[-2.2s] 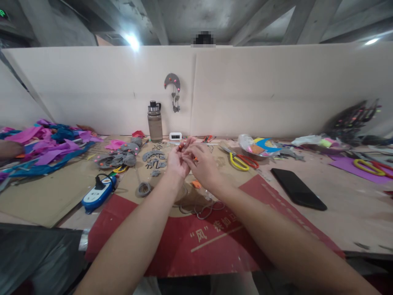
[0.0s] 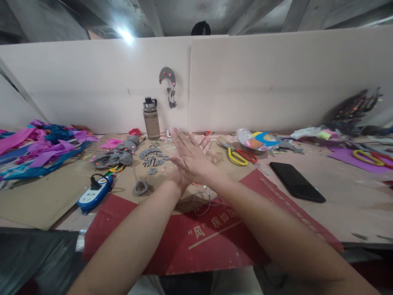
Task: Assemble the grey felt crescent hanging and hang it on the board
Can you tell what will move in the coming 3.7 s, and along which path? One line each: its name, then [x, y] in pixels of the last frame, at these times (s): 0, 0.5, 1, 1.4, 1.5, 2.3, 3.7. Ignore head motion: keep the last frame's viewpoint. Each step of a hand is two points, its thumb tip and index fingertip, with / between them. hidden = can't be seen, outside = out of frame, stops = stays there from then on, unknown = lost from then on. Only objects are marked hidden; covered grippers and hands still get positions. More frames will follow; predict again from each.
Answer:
small orange bead: hidden hidden [190, 165] [204, 210] [209, 226] [212, 227] hidden

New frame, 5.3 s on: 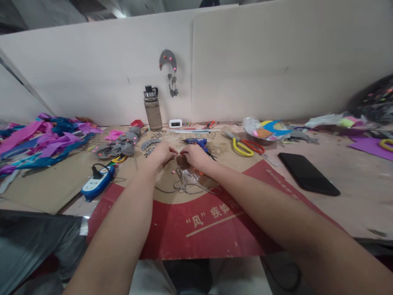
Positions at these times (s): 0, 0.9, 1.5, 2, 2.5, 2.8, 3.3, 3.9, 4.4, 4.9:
clear bag of orange beads: [193, 174] [193, 174] [193, 174] [193, 172] [190, 145] [194, 152] [197, 156] [194, 156] [195, 155] [196, 151]
left hand: [175, 157]/[178, 156] [174, 157]/[176, 156] [174, 149]/[176, 149] [185, 137]/[186, 142] [190, 132]/[188, 139] [199, 139]/[196, 143] [199, 142]/[197, 146] [202, 142]/[198, 147] [201, 138]/[198, 146] [193, 130]/[195, 141]
right hand: [185, 154]/[180, 155] [189, 149]/[181, 150] [188, 142]/[183, 144] [200, 171]/[196, 171] [196, 140]/[192, 140] [201, 138]/[201, 143] [201, 143]/[201, 147] [206, 137]/[203, 147] [204, 142]/[206, 147] [202, 141]/[203, 146]

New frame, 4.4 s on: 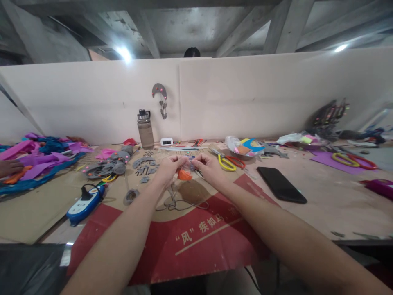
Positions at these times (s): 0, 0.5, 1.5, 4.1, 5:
grey felt crescent with dangling pieces: [143, 162] [143, 162] [143, 162] [144, 155] [148, 140]
clear bag of orange beads: [185, 173] [185, 169] hidden [240, 149] [240, 149]
left hand: [189, 158]/[187, 164] [182, 150]/[185, 159] [183, 155]/[184, 161] [144, 155]/[139, 152] [148, 135]/[147, 136]

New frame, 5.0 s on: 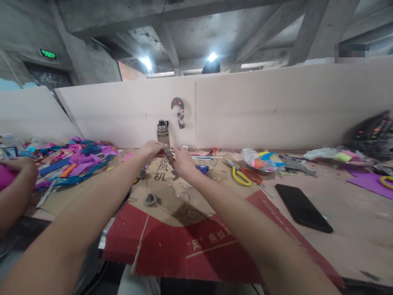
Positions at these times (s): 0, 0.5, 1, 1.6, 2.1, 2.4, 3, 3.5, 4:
grey felt crescent with dangling pieces: [168, 151] [171, 144] [168, 144] [172, 148] [163, 173] stops
grey yarn strand: [185, 205] [185, 205] [185, 205] [185, 205] [185, 205] [185, 205] [185, 205] [185, 205] [191, 190]
left hand: [168, 145]/[167, 147] [169, 147]/[166, 149] [165, 143]/[162, 143] [168, 149]/[167, 147] [154, 170]/[158, 169] [155, 175]/[159, 174] [156, 184]/[162, 181] [162, 162]/[162, 162] [197, 167]/[201, 177]
right hand: [169, 156]/[170, 150] [178, 146]/[174, 148] [184, 148]/[180, 150] [182, 154]/[180, 154] [177, 168]/[174, 169] [192, 175]/[190, 177] [199, 186]/[198, 188] [199, 187]/[199, 189] [202, 166]/[200, 166]

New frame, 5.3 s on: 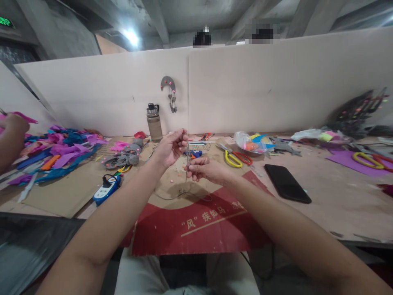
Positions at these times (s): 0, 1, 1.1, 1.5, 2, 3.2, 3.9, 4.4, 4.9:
grey yarn strand: [187, 158] [184, 152] [190, 154] [195, 161] [195, 152] [198, 154] [195, 161] [193, 164] [191, 166]
left hand: [184, 129]/[185, 132] [175, 148]/[174, 149] [179, 148]/[179, 146] [195, 158]/[194, 165] [191, 148]/[188, 154] [191, 160]/[188, 166] [190, 160]/[186, 165] [190, 161]/[190, 167] [188, 152]/[191, 155]
right hand: [188, 167]/[185, 170] [201, 152]/[200, 157] [200, 154]/[200, 160] [198, 157]/[196, 161] [205, 149]/[204, 152] [209, 146]/[210, 150] [204, 155]/[200, 150] [195, 162]/[193, 167] [195, 163]/[194, 168]

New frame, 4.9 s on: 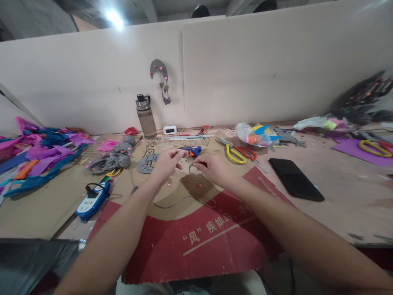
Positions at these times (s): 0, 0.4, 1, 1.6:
left hand: [186, 151]/[189, 154] [195, 165]/[195, 166] [192, 164]/[192, 168] [193, 167]/[193, 172]
right hand: [194, 164]/[193, 169] [195, 164]/[192, 168] [198, 158]/[195, 157] [200, 156]/[197, 156]

